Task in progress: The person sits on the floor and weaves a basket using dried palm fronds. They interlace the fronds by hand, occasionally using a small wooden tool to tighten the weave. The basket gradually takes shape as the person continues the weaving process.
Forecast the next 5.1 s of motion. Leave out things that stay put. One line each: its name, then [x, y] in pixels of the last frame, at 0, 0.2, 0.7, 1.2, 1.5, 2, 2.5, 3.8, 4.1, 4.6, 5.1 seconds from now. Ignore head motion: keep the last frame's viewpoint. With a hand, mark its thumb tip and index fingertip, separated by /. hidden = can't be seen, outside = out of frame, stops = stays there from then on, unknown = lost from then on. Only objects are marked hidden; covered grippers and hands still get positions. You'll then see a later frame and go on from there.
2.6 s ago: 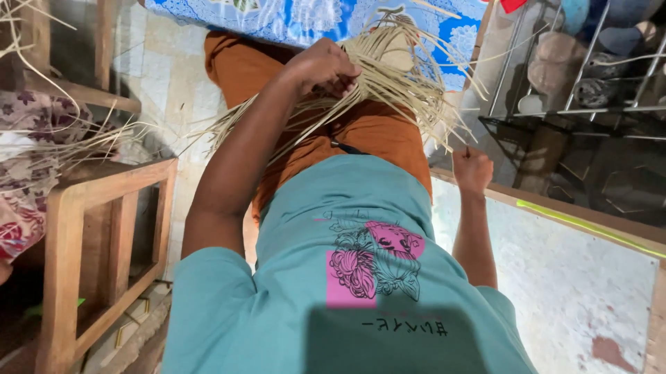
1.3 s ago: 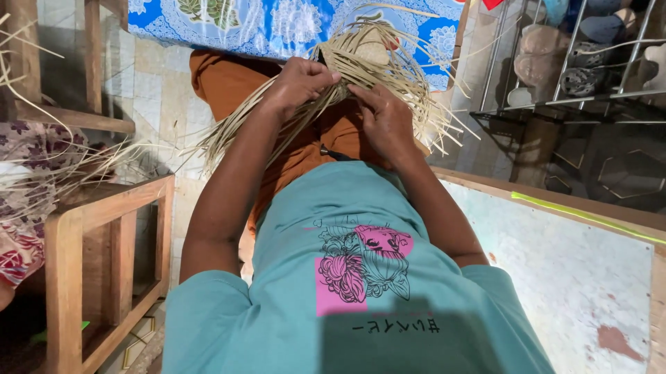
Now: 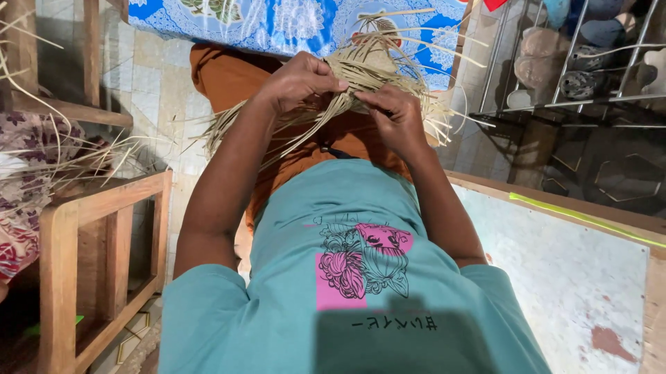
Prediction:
partly woven palm frond basket: [364, 73] [365, 73] [371, 80] [376, 77] [379, 77] [386, 75] [386, 76] [392, 79] [393, 79] [392, 80] [386, 77]
small wooden weaving tool: hidden hidden [455, 149] [444, 158] [454, 161] [473, 153] [460, 163] [460, 164] [468, 163] [473, 148] [464, 144]
left hand: [349, 86]/[329, 95] [349, 82]/[315, 90] [359, 95]/[325, 99] [357, 102]/[350, 109] [360, 98]/[351, 108] [364, 104]/[358, 110] [364, 102]/[367, 106] [374, 105]/[375, 106] [373, 102]/[373, 105] [375, 110]/[373, 114] [366, 107]/[371, 113]
right hand: [373, 104]/[358, 93] [377, 109]/[357, 93] [386, 119]/[362, 105] [381, 115]/[372, 103] [388, 115]/[375, 102] [411, 125]/[380, 107] [400, 124]/[382, 108] [396, 122]/[387, 108] [406, 123]/[388, 108] [403, 120]/[387, 112] [394, 119]/[384, 111]

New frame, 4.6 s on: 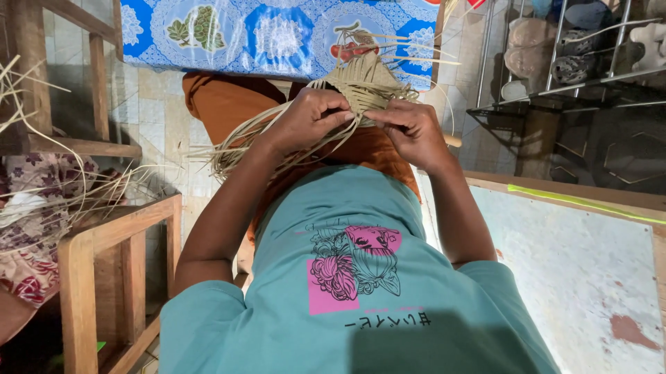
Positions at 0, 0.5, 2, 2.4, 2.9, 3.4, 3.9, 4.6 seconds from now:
partly woven palm frond basket: [364, 84] [358, 82] [361, 85] [357, 86] [349, 86] stops
small wooden weaving tool: [452, 140] [442, 137] hidden hidden hidden hidden hidden [419, 149]
left hand: [352, 114]/[351, 118] [342, 112]/[348, 118] [343, 108]/[350, 113] [327, 149]/[326, 147] [316, 171]/[310, 171] [317, 109]/[321, 106] [320, 110]/[324, 107] [342, 102]/[318, 118]
right hand: [381, 121]/[364, 115] [372, 121]/[361, 114] [362, 116]/[360, 114] [360, 112]/[354, 109] [352, 112]/[347, 109] [349, 114]/[345, 111] stops

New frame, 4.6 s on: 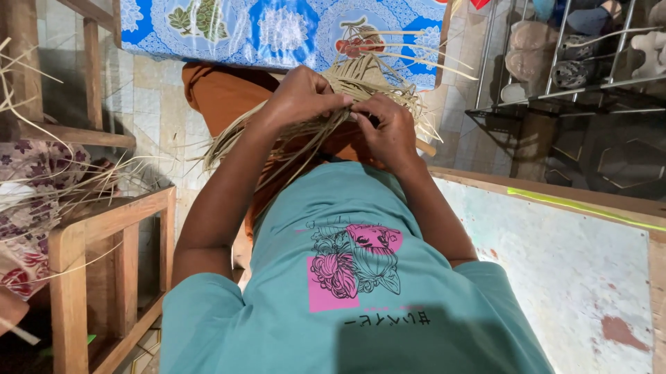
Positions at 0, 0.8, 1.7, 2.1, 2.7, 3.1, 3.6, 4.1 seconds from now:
small wooden weaving tool: [425, 148] [438, 161] [442, 178] [444, 185] [422, 155] [422, 156] [416, 149] hidden
left hand: [348, 97]/[323, 113] [339, 93]/[320, 108] [332, 89]/[319, 106] [325, 83]/[309, 100] [334, 104]/[323, 112] [333, 103]/[323, 111] [331, 101]/[321, 108] [335, 106]/[322, 112]
right hand: [353, 113]/[351, 107] [382, 132]/[348, 108] [466, 166]/[463, 153] [398, 147]/[392, 132] [360, 122]/[339, 109] [360, 126]/[338, 108] [355, 117]/[341, 104] [353, 117]/[341, 108]

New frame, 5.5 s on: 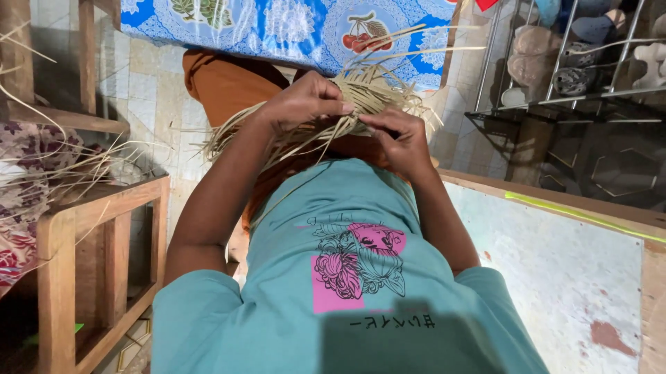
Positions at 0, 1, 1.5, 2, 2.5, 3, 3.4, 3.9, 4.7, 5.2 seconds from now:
partly woven palm frond basket: [364, 93] [374, 90] [372, 81] [373, 83] [375, 83] [363, 79] [360, 80] [364, 78] [358, 101] [351, 91]
small wooden weaving tool: hidden [468, 149] [451, 141] [444, 153] [438, 154] [429, 152] hidden hidden hidden hidden
left hand: [354, 109]/[336, 119] [353, 119]/[363, 121] [354, 113]/[366, 112] [351, 117]/[354, 120] [356, 125]/[360, 122] [343, 129]/[338, 128] [333, 109]/[334, 105] [337, 111]/[340, 110] [314, 65]/[317, 65] [314, 38]/[315, 36]
right hand: [370, 125]/[362, 115] [391, 125]/[371, 125] [381, 124]/[374, 118] [377, 113]/[374, 109] [372, 110]/[370, 108] [362, 109]/[361, 105] [360, 109]/[360, 104] [360, 104]/[358, 103] outside outside

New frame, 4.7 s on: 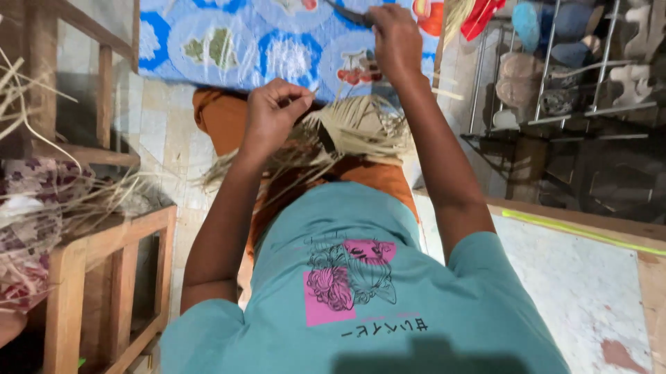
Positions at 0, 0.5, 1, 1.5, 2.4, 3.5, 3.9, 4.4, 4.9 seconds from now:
partly woven palm frond basket: [352, 127] [344, 118] [338, 124] [341, 129] [334, 125] [343, 108] [341, 93] [342, 89] [341, 86]
small dark knife: [354, 17] [356, 3] [336, 65] [340, 72] [345, 8] hidden hidden hidden hidden
left hand: [311, 97]/[313, 97] [310, 74]/[310, 72] [326, 86]/[327, 79] [336, 92]/[340, 87] [295, 95]/[299, 98] [310, 135]/[311, 133] [308, 106]/[306, 113] [309, 97]/[309, 101] [311, 94]/[309, 101]
right hand: [375, 30]/[370, 16] [358, 22]/[353, 4] [340, 74]/[353, 102] [343, 79]/[351, 110] [350, 4]/[357, 9] [348, 140]/[349, 138] [359, 122]/[340, 108] [361, 116]/[335, 101] [365, 118]/[333, 101]

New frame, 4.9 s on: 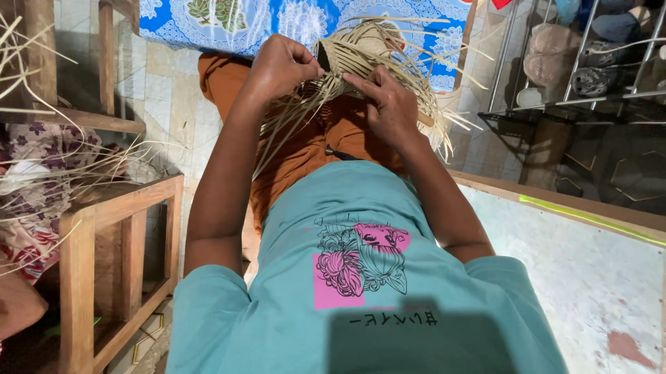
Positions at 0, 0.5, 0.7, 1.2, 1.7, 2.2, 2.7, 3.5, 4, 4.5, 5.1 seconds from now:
left hand: [322, 66]/[320, 73] [323, 67]/[320, 72] [321, 64]/[313, 74] [319, 64]/[319, 68] [325, 67]/[321, 69] [321, 66]/[312, 77] [317, 66]/[303, 76] [318, 71]/[301, 75] [322, 69]/[320, 78] [338, 74]/[331, 85] [335, 76]/[326, 85]
right hand: [379, 95]/[346, 74] [382, 96]/[347, 73] [380, 97]/[346, 75] [381, 96]/[345, 74] [381, 96]/[344, 74] [380, 95]/[344, 73] [379, 96]/[343, 73] [379, 96]/[344, 74] [378, 94]/[346, 75] [370, 101]/[351, 79] [366, 101]/[350, 79]

